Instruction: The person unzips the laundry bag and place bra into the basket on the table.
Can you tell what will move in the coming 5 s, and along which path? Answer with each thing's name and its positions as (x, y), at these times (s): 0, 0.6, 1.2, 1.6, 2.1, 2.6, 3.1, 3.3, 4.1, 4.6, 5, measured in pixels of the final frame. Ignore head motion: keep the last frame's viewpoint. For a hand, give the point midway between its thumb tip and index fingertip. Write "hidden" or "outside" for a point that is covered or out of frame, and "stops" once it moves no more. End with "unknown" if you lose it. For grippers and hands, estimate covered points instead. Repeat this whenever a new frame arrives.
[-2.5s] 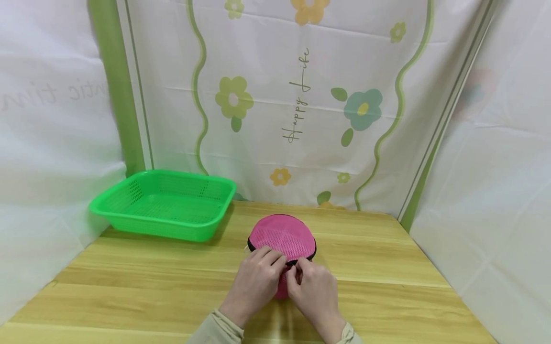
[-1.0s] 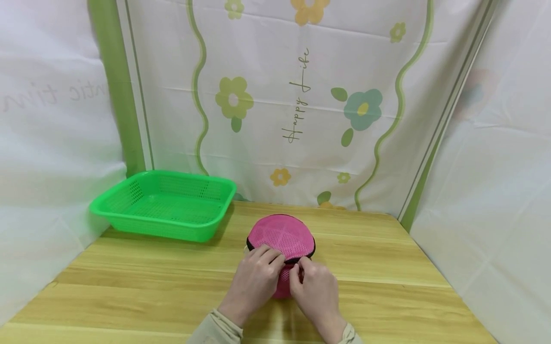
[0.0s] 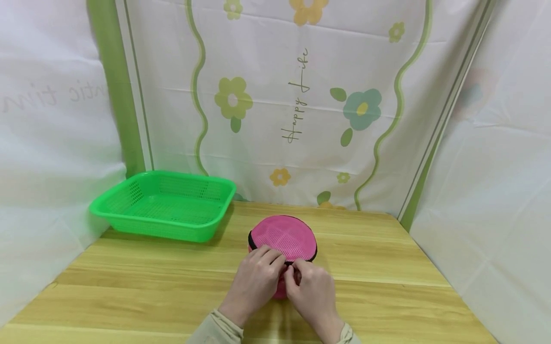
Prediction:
right hand: (292, 277) (295, 272) (296, 274) (298, 273) (300, 272) (302, 271) (300, 272) (298, 273) (291, 274) stops

